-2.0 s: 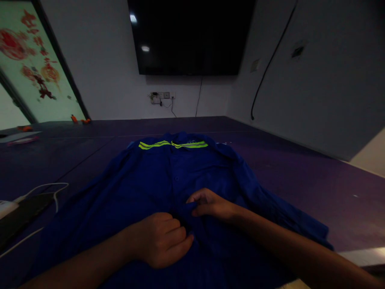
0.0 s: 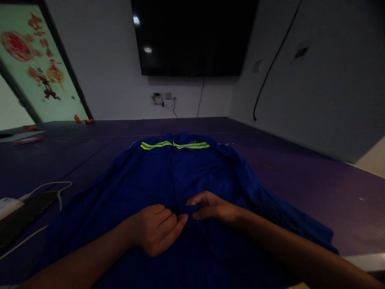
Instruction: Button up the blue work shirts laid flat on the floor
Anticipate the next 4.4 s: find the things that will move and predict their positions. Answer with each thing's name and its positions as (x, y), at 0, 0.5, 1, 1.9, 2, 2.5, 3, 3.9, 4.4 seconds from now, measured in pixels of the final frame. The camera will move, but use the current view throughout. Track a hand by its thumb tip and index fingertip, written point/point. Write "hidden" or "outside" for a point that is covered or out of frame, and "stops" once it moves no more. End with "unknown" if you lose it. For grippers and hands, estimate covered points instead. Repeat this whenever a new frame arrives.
left hand: (178, 228)/(185, 221) (178, 223)/(184, 218) (178, 224)/(184, 219) (180, 226)/(184, 221) (181, 225)/(185, 222) (182, 221)/(187, 218) (185, 220)/(191, 203) (182, 222)/(185, 216) (182, 223)/(184, 217)
right hand: (193, 219)/(189, 218) (197, 204)/(190, 213) (191, 217)/(190, 213) (191, 217)/(190, 214) (191, 217)/(191, 214) (190, 214)/(190, 211) (190, 213)/(191, 213) (190, 219)/(188, 215) (190, 221)/(187, 215)

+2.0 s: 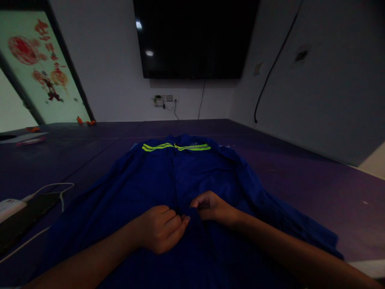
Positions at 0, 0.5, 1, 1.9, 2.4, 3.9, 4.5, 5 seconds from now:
left hand: (183, 228)/(187, 224) (184, 224)/(189, 221) (187, 222)/(193, 205) (184, 224)/(187, 218) (184, 226)/(186, 219) (183, 223)/(183, 222) (183, 225)/(184, 222) (183, 226)/(187, 219)
right hand: (193, 220)/(193, 217) (192, 216)/(192, 214) (192, 216)/(193, 215) (192, 222)/(190, 217) (192, 224)/(189, 217) (191, 214)/(187, 214) (194, 226)/(189, 217) (194, 228)/(190, 218)

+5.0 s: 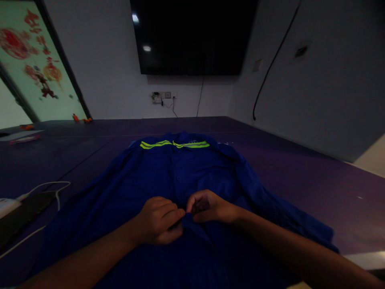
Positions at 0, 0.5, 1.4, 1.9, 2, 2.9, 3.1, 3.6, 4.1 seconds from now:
left hand: (181, 223)/(185, 216) (181, 223)/(185, 216) (181, 223)/(184, 219) (181, 221)/(183, 220) (181, 222)/(183, 219) (181, 221)/(189, 213) (181, 225)/(187, 220) (182, 231)/(187, 225) (183, 230)/(187, 227)
right hand: (193, 225)/(189, 215) (192, 224)/(188, 214) (192, 224)/(188, 214) (191, 224)/(189, 214) (192, 224)/(190, 213) (191, 221)/(189, 215) (190, 218)/(188, 214) stops

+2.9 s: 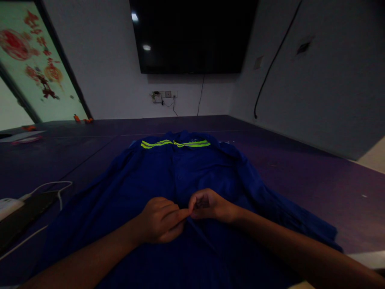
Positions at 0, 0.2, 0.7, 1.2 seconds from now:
left hand: (182, 220)/(191, 212) (182, 224)/(188, 219) (183, 230)/(188, 224) (185, 229)/(188, 226)

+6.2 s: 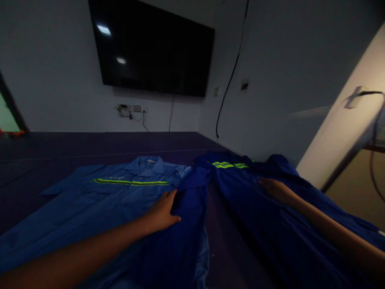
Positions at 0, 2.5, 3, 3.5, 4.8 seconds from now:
dark blue work shirt with yellow stripes: (265, 201) (233, 212) stops
light blue work shirt with yellow stripe: (111, 217) (85, 259) (93, 267) (115, 231) (119, 228)
left hand: (179, 217)/(178, 192) outside unknown

